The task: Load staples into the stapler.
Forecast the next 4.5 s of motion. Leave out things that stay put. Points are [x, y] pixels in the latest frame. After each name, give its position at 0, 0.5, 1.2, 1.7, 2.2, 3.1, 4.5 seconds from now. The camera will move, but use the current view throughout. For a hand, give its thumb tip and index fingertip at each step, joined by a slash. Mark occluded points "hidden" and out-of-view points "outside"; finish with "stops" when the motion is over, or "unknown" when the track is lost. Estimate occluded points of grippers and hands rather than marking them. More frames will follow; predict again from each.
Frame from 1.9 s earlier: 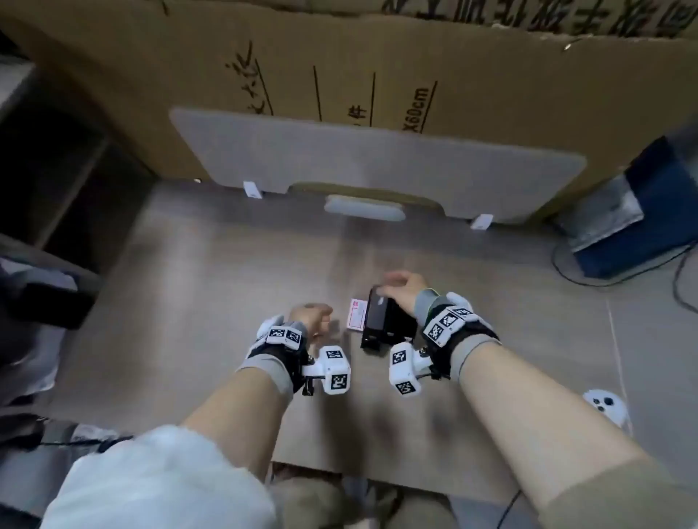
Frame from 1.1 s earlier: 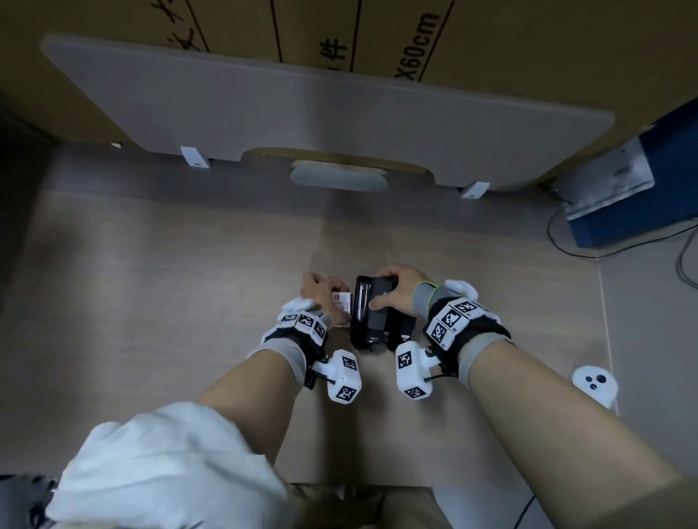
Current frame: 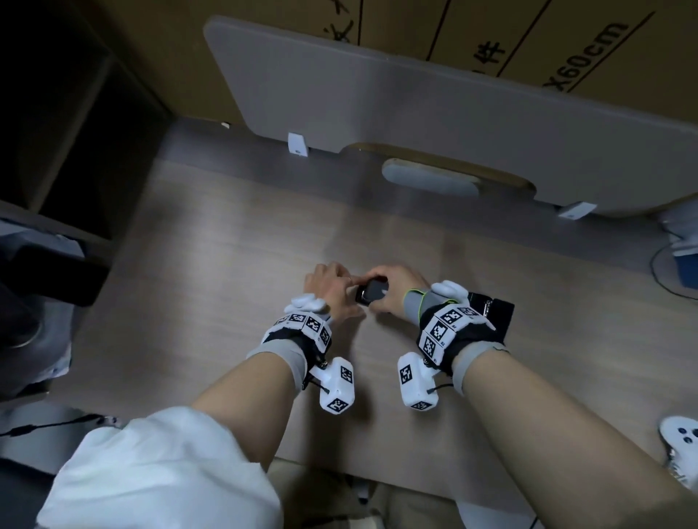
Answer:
small white and red staple box: hidden hidden [322, 294] [324, 295] [320, 281] [307, 288] [307, 289]
gray stapler: [377, 291] [405, 302] [467, 329] [393, 314] stops
left hand: [365, 309]/[363, 277] [366, 303]/[363, 288] [362, 308]/[363, 288] [318, 308]/[321, 283] [319, 303]/[320, 276] [317, 307]/[313, 284] [323, 268]/[323, 265]
right hand: [372, 309]/[363, 283] [400, 315]/[400, 286] [485, 318]/[466, 284] [366, 291]/[353, 274] [335, 296]/[335, 277] [343, 287]/[335, 272] [333, 281]/[338, 284]

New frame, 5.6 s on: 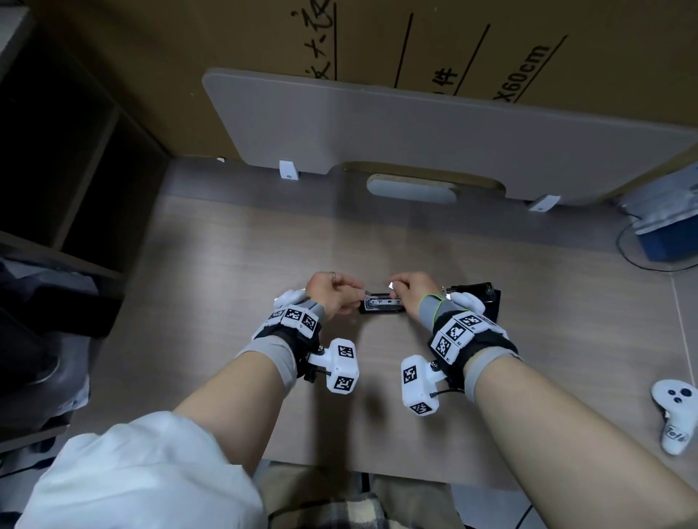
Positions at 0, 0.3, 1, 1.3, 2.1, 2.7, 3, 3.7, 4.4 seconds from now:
gray stapler: [399, 302] [399, 302] [399, 302] [399, 302] [385, 296] [395, 298] [394, 301] stops
silver staple strip: [377, 291] [380, 294] [363, 287] [367, 289] [372, 302] [377, 301] [375, 301] [390, 285] [384, 302]
left hand: [365, 294]/[362, 286] [371, 300]/[368, 293] [364, 281]/[361, 288] [366, 285]/[361, 287] [361, 312]/[365, 307] [362, 309]/[366, 304] [360, 311]/[365, 305] [382, 282]/[381, 284] [372, 301]/[370, 299]
right hand: [395, 284]/[384, 288] [390, 275]/[387, 278] [372, 288]/[371, 279] [373, 289]/[370, 282] [378, 299]/[380, 294] [395, 297]/[392, 288] [392, 302]/[379, 283] [390, 281]/[390, 272] [403, 298]/[404, 297]

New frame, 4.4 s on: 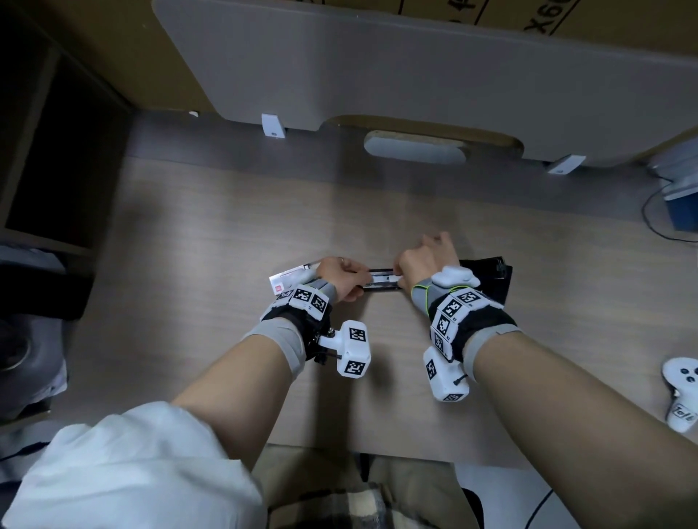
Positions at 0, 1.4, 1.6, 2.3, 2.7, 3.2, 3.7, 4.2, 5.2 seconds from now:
right hand: [404, 274]/[406, 273] [408, 271]/[403, 268] [406, 272]/[401, 268] [409, 267]/[402, 273] [406, 265]/[402, 270] [407, 268]/[404, 267] [408, 265]/[402, 265] [408, 265]/[401, 266] [423, 267]/[412, 272]

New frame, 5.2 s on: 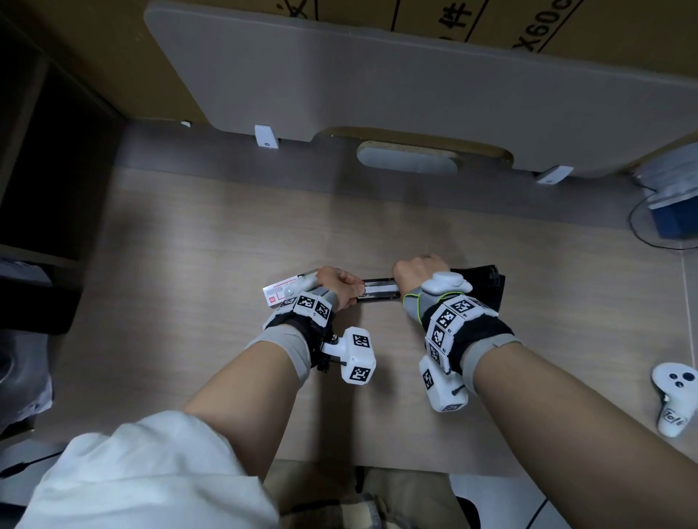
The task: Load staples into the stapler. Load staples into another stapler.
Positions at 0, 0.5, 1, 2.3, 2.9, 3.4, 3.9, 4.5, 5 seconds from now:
gray stapler: [395, 289] [395, 288] [415, 287] [371, 286] [403, 282] [416, 283] [425, 274] stops
glossy black stapler: hidden hidden hidden [465, 291] [465, 291] [465, 291] [480, 275] [318, 300] [312, 298]
left hand: [360, 286]/[360, 287] [360, 285]/[360, 287] [362, 287]/[365, 288] [366, 278]/[352, 292] [405, 276]/[400, 285] [416, 268]/[404, 275] [422, 249]/[413, 253] [276, 297]/[286, 297] [267, 287]/[279, 300]

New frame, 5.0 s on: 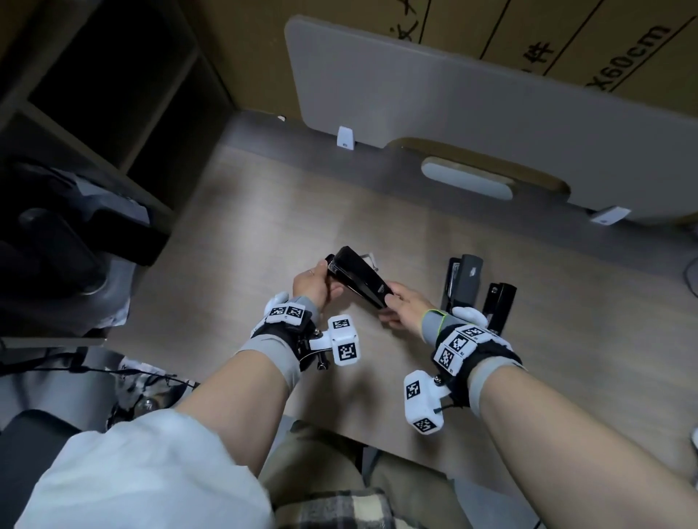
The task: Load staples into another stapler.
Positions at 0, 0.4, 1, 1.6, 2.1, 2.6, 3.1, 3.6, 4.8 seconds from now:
small white and red staple box: [368, 263] [368, 263] [368, 263] [368, 263] [368, 263] [368, 263] [343, 266] [326, 265] [332, 260]
glossy black stapler: [361, 277] [365, 268] [374, 273] [380, 272] [400, 299] [391, 291] [377, 300] stops
left hand: [323, 261]/[331, 274] [366, 235]/[369, 257] [382, 239]/[374, 261] [391, 246]/[384, 271] [371, 288]/[379, 281] [340, 294]/[346, 288] [336, 284]/[328, 260] [321, 279]/[326, 260] [335, 242]/[334, 241]
right hand: [386, 298]/[373, 286] [387, 286]/[383, 286] [395, 292]/[387, 288] [399, 297]/[397, 284] [403, 317]/[393, 289] [421, 291]/[392, 280] [376, 262]/[375, 263] [357, 262]/[360, 266] [349, 254]/[356, 250]

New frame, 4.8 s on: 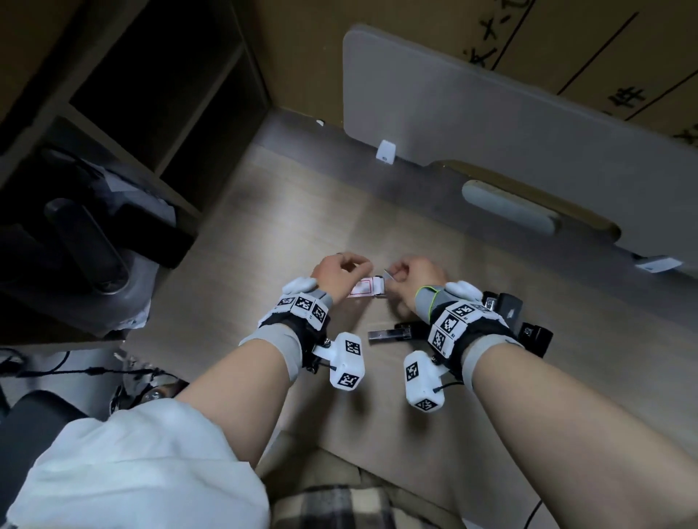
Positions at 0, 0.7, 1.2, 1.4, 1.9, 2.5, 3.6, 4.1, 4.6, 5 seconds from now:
glossy black stapler: [406, 332] [406, 332] [406, 332] [406, 332] [406, 332] [406, 332] [425, 332] [429, 337] [430, 333] [430, 330]
silver staple strip: [387, 274] [392, 321] [382, 311] [380, 329] [375, 335] [373, 334] [376, 332] [394, 320] [390, 333] [389, 334]
left hand: [372, 268]/[369, 266] [387, 318]/[387, 316] [348, 303]/[344, 302] [358, 322]/[361, 313] [364, 331]/[362, 332] [365, 327]/[362, 328] [371, 336]/[363, 326] [394, 321]/[390, 309] [379, 338]/[376, 340] [381, 334]/[380, 338]
right hand: [384, 282]/[392, 279] [394, 324]/[398, 326] [387, 311]/[386, 307] [383, 323]/[384, 318] [380, 334]/[383, 330] [391, 342]/[394, 342] [397, 332]/[389, 313] [392, 325]/[393, 311] [399, 336]/[402, 330] [407, 343]/[406, 337]

